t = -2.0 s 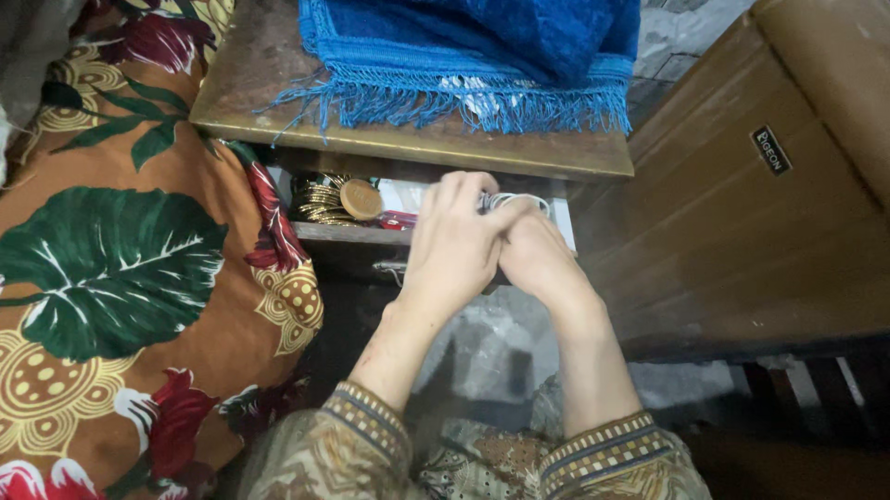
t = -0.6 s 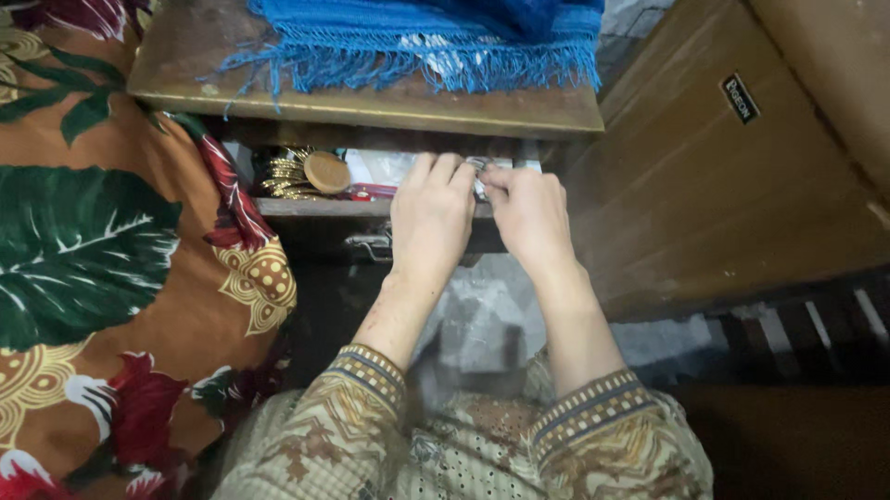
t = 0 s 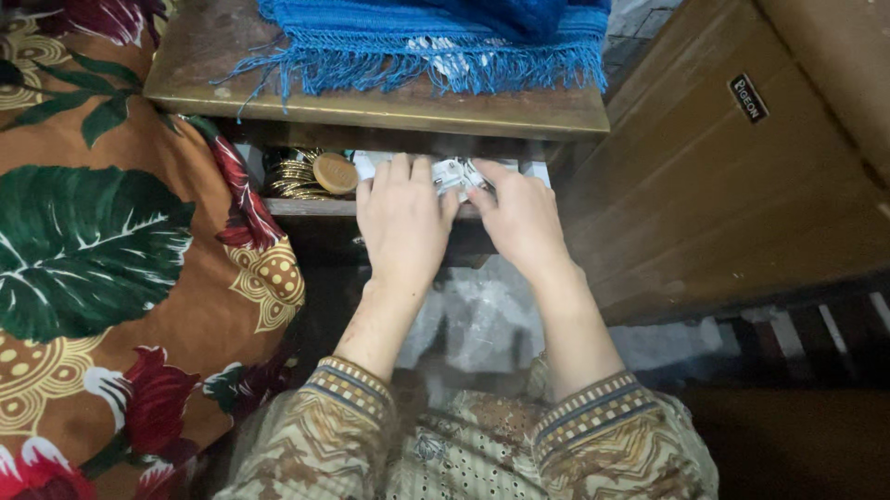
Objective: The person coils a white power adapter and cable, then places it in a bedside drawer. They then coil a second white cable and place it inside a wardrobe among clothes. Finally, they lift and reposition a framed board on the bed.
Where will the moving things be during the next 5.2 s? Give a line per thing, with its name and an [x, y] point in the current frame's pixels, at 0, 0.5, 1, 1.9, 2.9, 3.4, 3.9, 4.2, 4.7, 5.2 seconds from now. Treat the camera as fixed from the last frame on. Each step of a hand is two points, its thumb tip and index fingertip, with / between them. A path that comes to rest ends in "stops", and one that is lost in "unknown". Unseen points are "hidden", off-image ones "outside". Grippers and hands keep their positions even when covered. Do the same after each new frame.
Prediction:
white power adapter with coiled cable: [458, 176] [466, 181] [463, 182] [468, 187] [462, 176] [483, 196] [467, 194] [486, 195] [438, 178] [435, 182]
wooden drawer with metal handle: [396, 214] [396, 214] [396, 214] [396, 214] [428, 214] [478, 266] stops
left hand: [452, 193]/[428, 168] [455, 197]/[434, 172] [459, 191]/[432, 180] [466, 183]/[432, 181] [464, 209]/[437, 197] [468, 215]/[443, 208] [468, 205]/[437, 197] [458, 195]/[428, 197] [434, 183]/[407, 179] [437, 203]/[415, 194]
right hand: [474, 186]/[477, 165] [479, 193]/[483, 169] [473, 199]/[478, 184] [464, 213]/[478, 172] [459, 229]/[476, 158] [487, 221]/[482, 182] [481, 202]/[474, 180] [515, 190]/[528, 163] [445, 204]/[448, 156] [449, 217]/[442, 204]

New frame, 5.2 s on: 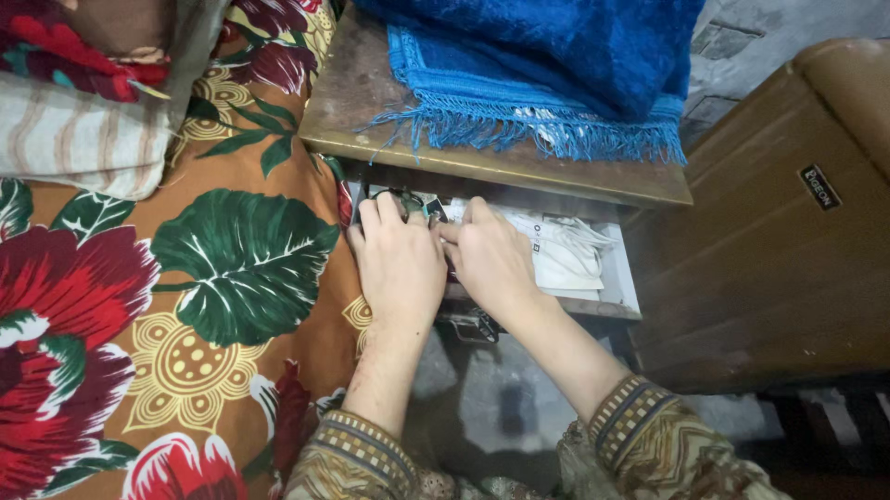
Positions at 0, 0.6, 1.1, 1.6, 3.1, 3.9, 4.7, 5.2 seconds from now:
wooden drawer with metal handle: [476, 294] [476, 294] [476, 294] [479, 281] [464, 273] [470, 256] [462, 234] [485, 197]
left hand: [434, 235]/[414, 226] [458, 252]/[423, 205] [450, 311]/[431, 206] [442, 309]/[426, 206] [430, 294]/[406, 215] [441, 269]/[430, 217] [450, 267]/[432, 214] [484, 189]/[488, 143]
right hand: [444, 248]/[437, 236] [456, 260]/[445, 235] [450, 311]/[442, 237] [496, 307]/[575, 201] [510, 297]/[533, 241] [521, 278]/[495, 240] [514, 250]/[485, 216] [505, 202]/[524, 137]

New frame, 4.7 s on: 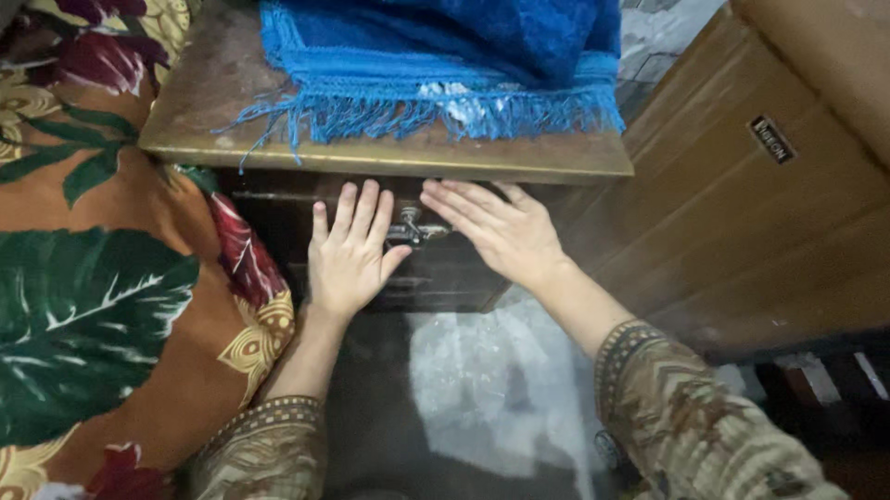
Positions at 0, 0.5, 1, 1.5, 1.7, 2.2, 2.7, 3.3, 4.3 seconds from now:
wooden drawer with metal handle: [414, 215] [430, 174] [430, 174] hidden hidden hidden hidden hidden hidden
left hand: [408, 251]/[384, 196] [419, 164]/[412, 111] [492, 91]/[483, 39] [543, 88]/outside outside unknown
right hand: [464, 228]/[429, 194] [442, 177]/[447, 101] [486, 96]/[495, 21] [463, 124]/outside [490, 43]/outside unknown

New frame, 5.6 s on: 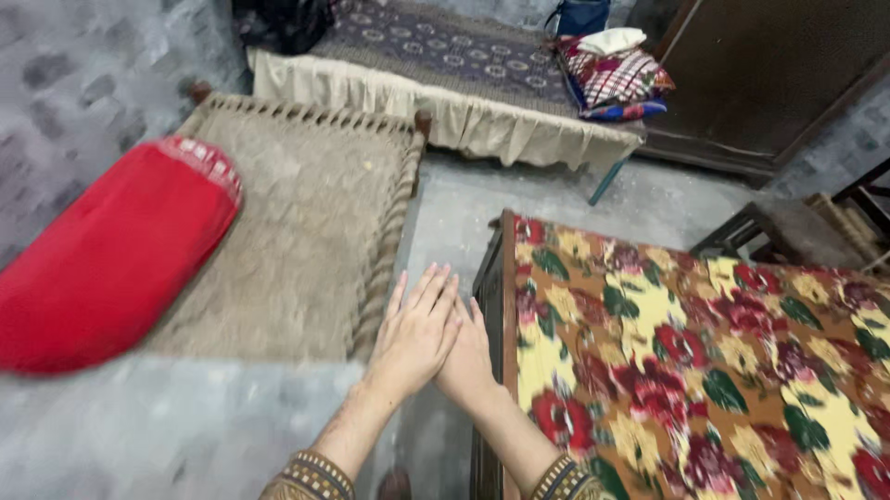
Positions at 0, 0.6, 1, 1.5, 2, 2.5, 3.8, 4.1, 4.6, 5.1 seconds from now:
left hand: [457, 319]/[451, 280] [510, 98]/[508, 82] outside outside outside outside outside outside outside outside
right hand: [413, 346]/[421, 297] [479, 118]/[484, 92] [515, 21]/[523, 2] outside outside outside outside outside outside outside

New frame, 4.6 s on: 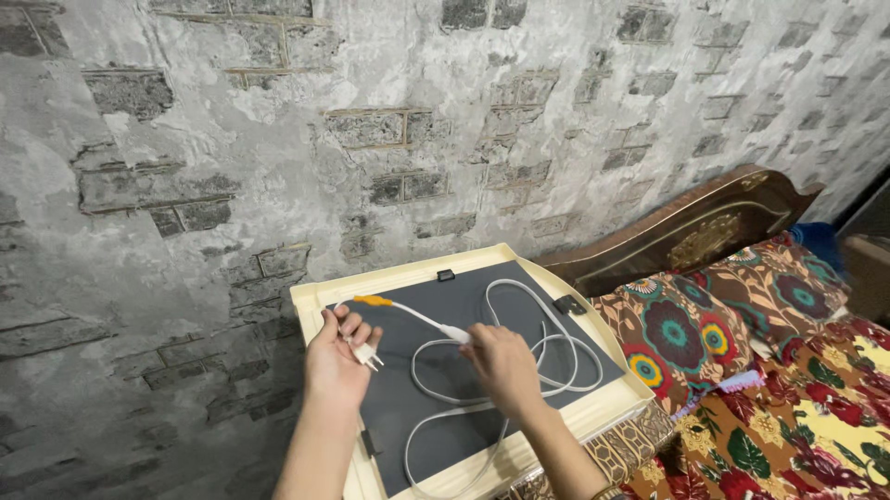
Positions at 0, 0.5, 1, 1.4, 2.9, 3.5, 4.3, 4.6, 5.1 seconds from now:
white cable with orange tape: [466, 350] [483, 353] [463, 355] [429, 331] [418, 313] [443, 322] [449, 301] [438, 292] [439, 343]
left hand: [325, 306]/[341, 317] [433, 304]/[445, 318] [432, 354]/[413, 387] [349, 275]/[367, 306] [366, 260]/[387, 271] [459, 306]/[453, 316] [435, 252]/[447, 264] [449, 250]/[461, 255] [469, 323]/[454, 357]
right hand: [460, 348]/[473, 341] [442, 377]/[442, 364] [460, 351]/[473, 332] [452, 359]/[450, 330] [454, 365]/[453, 334] [466, 339]/[471, 310] [445, 354]/[449, 331] [443, 383]/[445, 354] [466, 362]/[479, 359]

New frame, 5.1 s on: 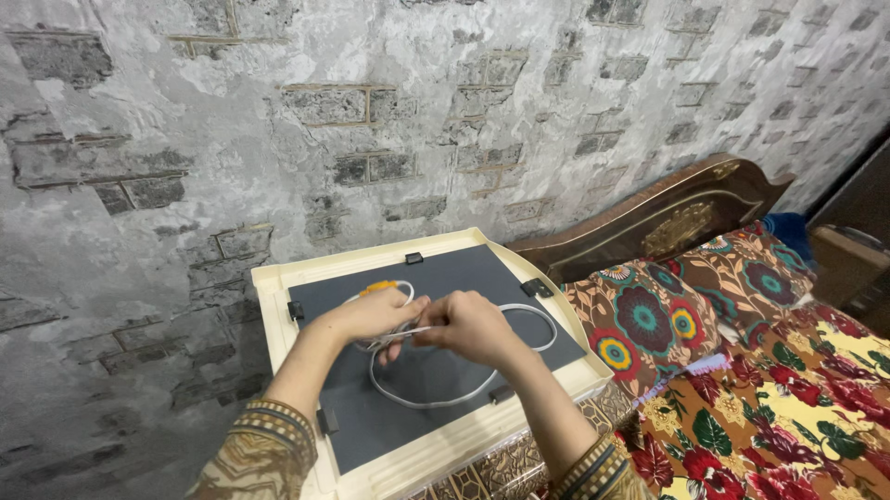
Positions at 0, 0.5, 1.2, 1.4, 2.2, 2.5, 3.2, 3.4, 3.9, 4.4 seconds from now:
white cable with orange tape: [395, 322] [411, 324] [413, 291] [398, 272] [399, 323] [412, 307] [391, 253] [399, 263] [414, 332] [402, 310]
left hand: [424, 301]/[411, 336] [422, 314]/[398, 335] [410, 243]/[428, 256] [431, 256]/[431, 269] [431, 291]/[412, 336] [419, 275]/[418, 311] [423, 252]/[428, 256] [443, 282]/[415, 289] [448, 331]/[426, 359] [389, 283]/[380, 315]
right hand: [420, 340]/[434, 336] [448, 306]/[446, 303] [405, 346]/[407, 329] [414, 347]/[412, 333] [431, 298]/[441, 295] [438, 322]/[438, 319] [391, 363]/[387, 355] [408, 357]/[406, 352] [449, 317]/[450, 330] [451, 323]/[445, 326]

